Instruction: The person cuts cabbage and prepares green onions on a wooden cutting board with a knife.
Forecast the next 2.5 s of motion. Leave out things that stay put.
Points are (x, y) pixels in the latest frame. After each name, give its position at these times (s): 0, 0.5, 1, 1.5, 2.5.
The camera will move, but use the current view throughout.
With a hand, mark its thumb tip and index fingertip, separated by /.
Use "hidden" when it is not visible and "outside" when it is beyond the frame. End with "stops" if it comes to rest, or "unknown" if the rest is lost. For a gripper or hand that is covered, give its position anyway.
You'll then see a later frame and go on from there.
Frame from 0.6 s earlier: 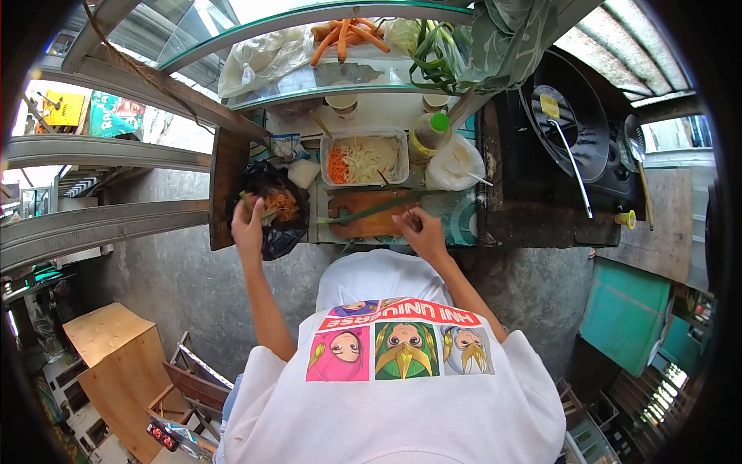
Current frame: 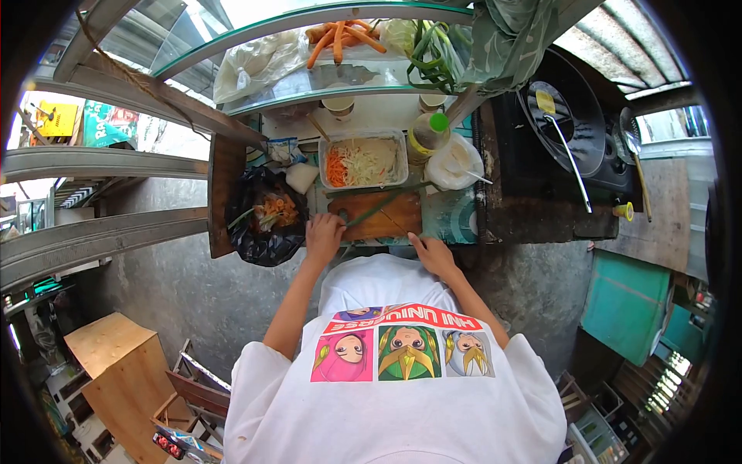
kitchen knife: (397, 225) (387, 233) (385, 229) (446, 214) (422, 223)
long green onion stalk: (378, 206) (398, 210) (409, 203) (409, 203) (390, 210)
left hand: (343, 230)/(341, 222) (368, 224)/(365, 221) (324, 211)/(319, 209) (364, 210)/(363, 194) (343, 229)/(338, 223)
right hand: (411, 235)/(419, 251) (401, 243)/(410, 261) (400, 239)/(408, 257) (445, 234)/(447, 246) (422, 236)/(426, 251)

